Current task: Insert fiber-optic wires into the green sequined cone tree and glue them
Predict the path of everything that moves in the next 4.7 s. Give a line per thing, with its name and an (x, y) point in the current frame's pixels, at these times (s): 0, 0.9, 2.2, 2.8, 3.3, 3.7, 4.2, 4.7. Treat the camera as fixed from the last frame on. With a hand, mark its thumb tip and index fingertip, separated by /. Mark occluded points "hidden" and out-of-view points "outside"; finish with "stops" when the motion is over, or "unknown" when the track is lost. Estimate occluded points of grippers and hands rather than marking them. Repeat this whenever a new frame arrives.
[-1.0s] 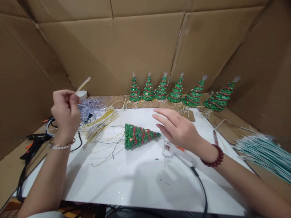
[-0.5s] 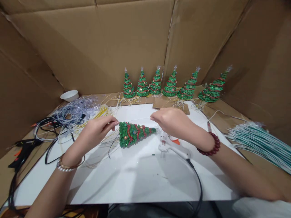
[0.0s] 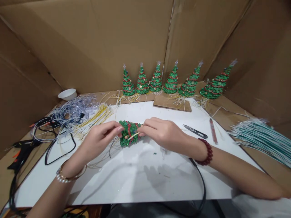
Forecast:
yellow and white fiber-optic wire: (125, 138) (121, 141) (116, 140) stops
left hand: (122, 130)/(122, 135) (133, 139)/(131, 141) (132, 137)/(124, 140) (130, 135)/(125, 136) stops
right hand: (143, 134)/(142, 134) (143, 138)/(145, 139) (137, 122)/(135, 123) (136, 126)/(140, 125) (138, 122)/(139, 125) (135, 121)/(134, 123) (134, 124)/(135, 127) (133, 123)/(129, 124)

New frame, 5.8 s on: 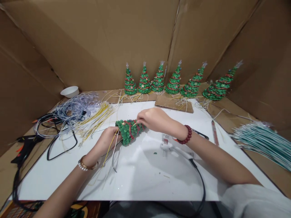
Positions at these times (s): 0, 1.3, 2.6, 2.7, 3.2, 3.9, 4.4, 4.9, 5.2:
right hand: (139, 121)/(140, 123) (135, 122)/(136, 124) (138, 124)/(140, 129) (138, 124)/(140, 129) (137, 126)/(139, 127) (137, 126)/(140, 131) (138, 130)/(138, 133) (139, 126)/(138, 128) (138, 126)/(141, 130)

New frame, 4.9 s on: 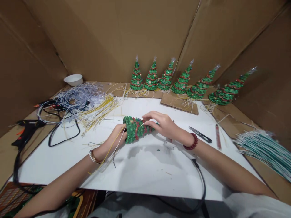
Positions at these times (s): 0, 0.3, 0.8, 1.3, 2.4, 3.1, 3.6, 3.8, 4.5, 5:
white hot glue gun: (174, 145) (174, 145) (174, 145) (174, 145) (165, 146) (165, 146) (165, 147) (165, 147) (179, 141) (178, 148)
right hand: (146, 121)/(144, 123) (144, 120)/(147, 126) (145, 122)/(146, 127) (156, 127)/(164, 129) (169, 145)/(163, 144) (168, 144)/(165, 146) (168, 144)/(165, 146) (168, 144)/(165, 146) (184, 146)/(185, 141) (148, 123)/(146, 124)

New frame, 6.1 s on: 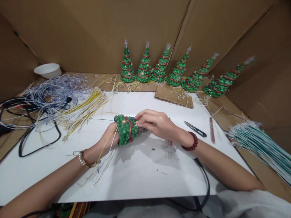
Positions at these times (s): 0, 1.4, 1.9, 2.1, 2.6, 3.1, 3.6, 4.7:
right hand: (140, 124)/(139, 128) (147, 126)/(137, 127) (144, 127)/(138, 129) (144, 128)/(137, 128) (143, 126)/(137, 128) (143, 121)/(136, 126) (140, 123)/(136, 128) (141, 128)/(139, 130)

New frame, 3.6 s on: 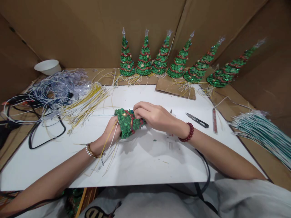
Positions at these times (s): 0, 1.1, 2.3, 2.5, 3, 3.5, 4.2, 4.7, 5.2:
yellow and white fiber-optic wire: (114, 128) (115, 127) (114, 128) (114, 128) (114, 129) (115, 129) (114, 130) (114, 133) (110, 137)
left hand: (131, 121)/(127, 126) (132, 121)/(132, 120) (134, 116)/(137, 119) (133, 115)/(137, 119) (135, 117)/(138, 120) (136, 122)/(139, 118) (133, 125)/(136, 121) (124, 129)/(131, 126) (125, 131)/(130, 126)
right hand: (140, 114)/(137, 119) (141, 119)/(140, 122) (140, 118)/(141, 123) (139, 118)/(142, 123) (138, 119)/(141, 124) (142, 118)/(137, 122) (140, 119)/(138, 119) (139, 124)/(135, 122) (137, 124)/(136, 125)

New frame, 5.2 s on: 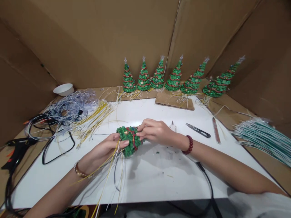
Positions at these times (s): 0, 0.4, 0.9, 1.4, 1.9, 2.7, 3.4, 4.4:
green sequined cone tree: (130, 139) (128, 141) (123, 146) (127, 145) (131, 135) (134, 138) (134, 138) (133, 136)
yellow and white fiber-optic wire: (116, 150) (116, 153) (114, 159) (110, 155) (110, 147) (110, 147) hidden hidden
yellow and white fiber-optic wire: hidden hidden hidden hidden hidden (86, 118) (109, 124) (127, 125)
left hand: (129, 143)/(134, 139) (131, 142)/(137, 140) (130, 147)/(136, 143) (128, 145)/(131, 149) (110, 140)/(115, 135) (83, 115)/(83, 116) (108, 125)/(111, 124) (121, 128)/(112, 139)
right hand: (140, 137)/(139, 138) (141, 137)/(141, 139) (141, 138)/(141, 141) (141, 143)/(136, 131) (143, 139)/(139, 129) (153, 123)/(150, 109) (143, 135)/(134, 120) (144, 126)/(144, 128)

